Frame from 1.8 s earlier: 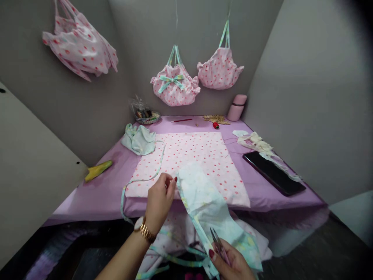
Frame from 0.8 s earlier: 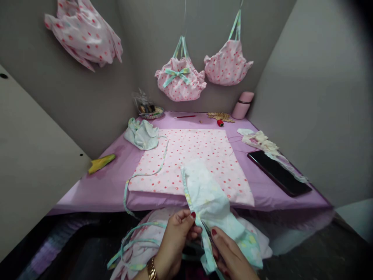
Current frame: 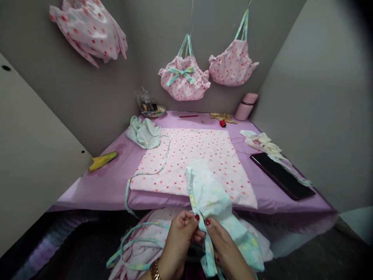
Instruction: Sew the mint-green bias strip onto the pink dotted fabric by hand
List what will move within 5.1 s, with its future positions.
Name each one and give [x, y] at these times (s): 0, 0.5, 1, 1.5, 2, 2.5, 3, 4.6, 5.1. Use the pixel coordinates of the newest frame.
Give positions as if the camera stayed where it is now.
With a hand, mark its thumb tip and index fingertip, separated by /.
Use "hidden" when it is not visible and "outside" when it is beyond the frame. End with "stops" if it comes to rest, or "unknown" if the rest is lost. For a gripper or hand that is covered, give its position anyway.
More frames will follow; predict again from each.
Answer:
mint-green patterned fabric piece: [218, 208] [218, 208] [218, 208] [218, 208] [218, 208] [218, 208] [218, 207] [218, 220] [216, 219]
left hand: [202, 214]/[197, 219] [203, 214]/[197, 219] [201, 214]/[197, 219] [203, 215]/[197, 220] [203, 215]/[199, 221] [203, 216]/[199, 222] [203, 216]/[200, 222] [182, 199]/[181, 206] [181, 199]/[181, 208]

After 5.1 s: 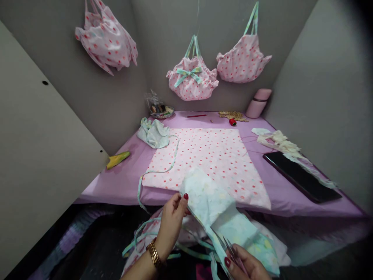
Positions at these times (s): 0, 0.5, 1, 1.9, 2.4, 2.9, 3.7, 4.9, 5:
mint-green patterned fabric piece: [224, 216] [219, 217] [219, 217] [219, 220] [218, 218] [218, 220] [216, 221] [214, 219] [214, 218]
pink-handled thread snips: hidden [234, 251] [232, 252] [228, 261] [219, 248] [213, 246] [203, 245] [203, 243] [203, 241]
narrow mint-green bias strip: [220, 254] [217, 250] [216, 252] [214, 259] [216, 261] [212, 267] [204, 267] stops
left hand: [190, 195]/[190, 204] [178, 189]/[179, 199] [190, 205]/[196, 210] [194, 221]/[195, 228] [200, 229]/[196, 231] [197, 227]/[193, 232] [194, 224]/[191, 230] [193, 226]/[191, 232] [193, 226]/[190, 234]

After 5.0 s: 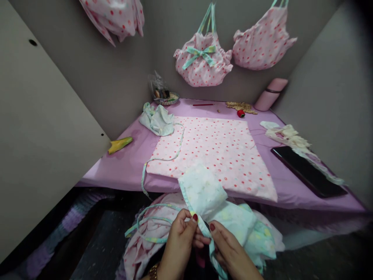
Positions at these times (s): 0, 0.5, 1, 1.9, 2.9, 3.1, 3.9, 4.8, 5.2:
pink-handled thread snips: [210, 229] [208, 227] [203, 219] [201, 217] [217, 237] [216, 238] [216, 237] [214, 236] [208, 230]
narrow mint-green bias strip: [212, 252] [213, 251] [213, 251] [213, 250] [208, 243] [206, 241] [208, 241] [207, 242] [208, 246]
left hand: [200, 214]/[196, 221] [200, 214]/[197, 222] [201, 215]/[197, 222] [202, 215]/[197, 223] [191, 199]/[189, 199] [193, 199]/[191, 202] [188, 198]/[187, 209] [193, 207]/[189, 208] [192, 207]/[189, 208]
right hand: [208, 223]/[207, 237] [207, 221]/[208, 236] [203, 215]/[199, 229] [202, 215]/[201, 229] [202, 235]/[212, 246] [202, 237]/[211, 246] [206, 236]/[212, 246] [207, 237]/[213, 247] [210, 225]/[212, 241]

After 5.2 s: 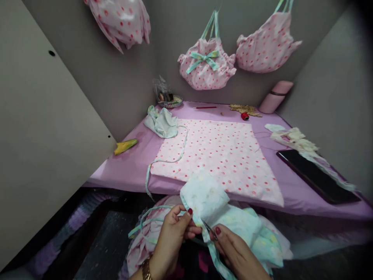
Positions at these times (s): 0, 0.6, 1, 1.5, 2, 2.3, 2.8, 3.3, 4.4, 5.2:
pink-handled thread snips: [212, 233] [208, 231] [207, 230] [207, 228] [202, 223] [205, 227] [209, 233] [213, 239] [205, 235] hidden
narrow mint-green bias strip: [212, 249] [205, 250] [205, 249] [207, 250] [207, 249] [206, 249] [207, 249] [207, 252] [203, 249] [202, 249]
left hand: [196, 209]/[192, 210] [199, 214]/[195, 214] [198, 214]/[194, 217] [197, 213]/[195, 215] [193, 214]/[190, 218] [192, 215]/[191, 218] [193, 216]/[191, 219] [192, 216]/[190, 221] [186, 210]/[184, 213] [185, 214]/[184, 216]
right hand: [214, 228]/[216, 245] [206, 224]/[205, 240] [205, 224]/[204, 238] [208, 224]/[205, 238] [200, 218]/[195, 232] [198, 217]/[193, 230] [198, 216]/[193, 229] [200, 237]/[204, 248] [204, 226]/[207, 245] [194, 217]/[186, 225]

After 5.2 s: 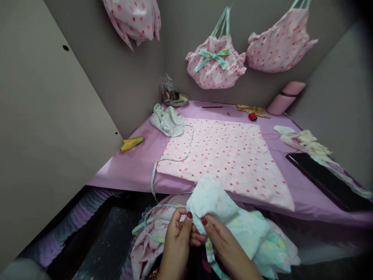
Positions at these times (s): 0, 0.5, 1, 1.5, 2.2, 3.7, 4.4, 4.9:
mint-green patterned fabric piece: [235, 217] [235, 217] [236, 216] [236, 217] [237, 218] [247, 203] [277, 153] [240, 155]
pink-handled thread snips: hidden hidden hidden hidden hidden [310, 228] [312, 49] [270, 168]
narrow mint-green bias strip: [210, 250] [210, 251] [211, 251] [211, 252] [210, 252] [180, 196] [206, 190] [210, 166]
left hand: [193, 213]/[191, 215] [194, 213]/[190, 215] [195, 214]/[190, 217] [197, 216]/[191, 219] [199, 219]/[195, 223] [195, 161]/[191, 163] [231, 162]/[220, 155] [221, 160]/[216, 159]
right hand: [202, 217]/[193, 225] [200, 218]/[196, 230] [199, 215]/[196, 228] [198, 215]/[196, 228] [196, 212]/[197, 226] [288, 224]/[282, 224] [290, 54]/[284, 61] [258, 171]/[262, 171]

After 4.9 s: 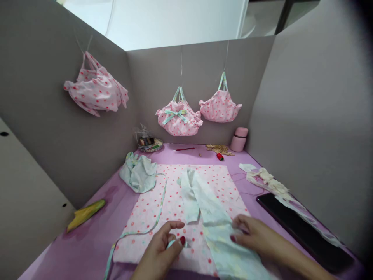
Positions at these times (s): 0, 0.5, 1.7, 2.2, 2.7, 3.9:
mint-green patterned fabric piece: [211, 214] [226, 219] [178, 185] stops
pink-handled thread snips: [242, 229] [252, 198] [232, 214] stops
narrow mint-green bias strip: [177, 244] [205, 232] [208, 236] [230, 272] outside outside
left hand: [186, 236]/[185, 228] [213, 207]/[213, 219] [217, 232]/[227, 268] outside outside/[156, 271] [258, 278]/outside
right hand: [232, 235]/[236, 234] [238, 201]/[241, 207] [211, 223]/[210, 239] [304, 230]/[303, 236] [288, 239]/[291, 245] unknown

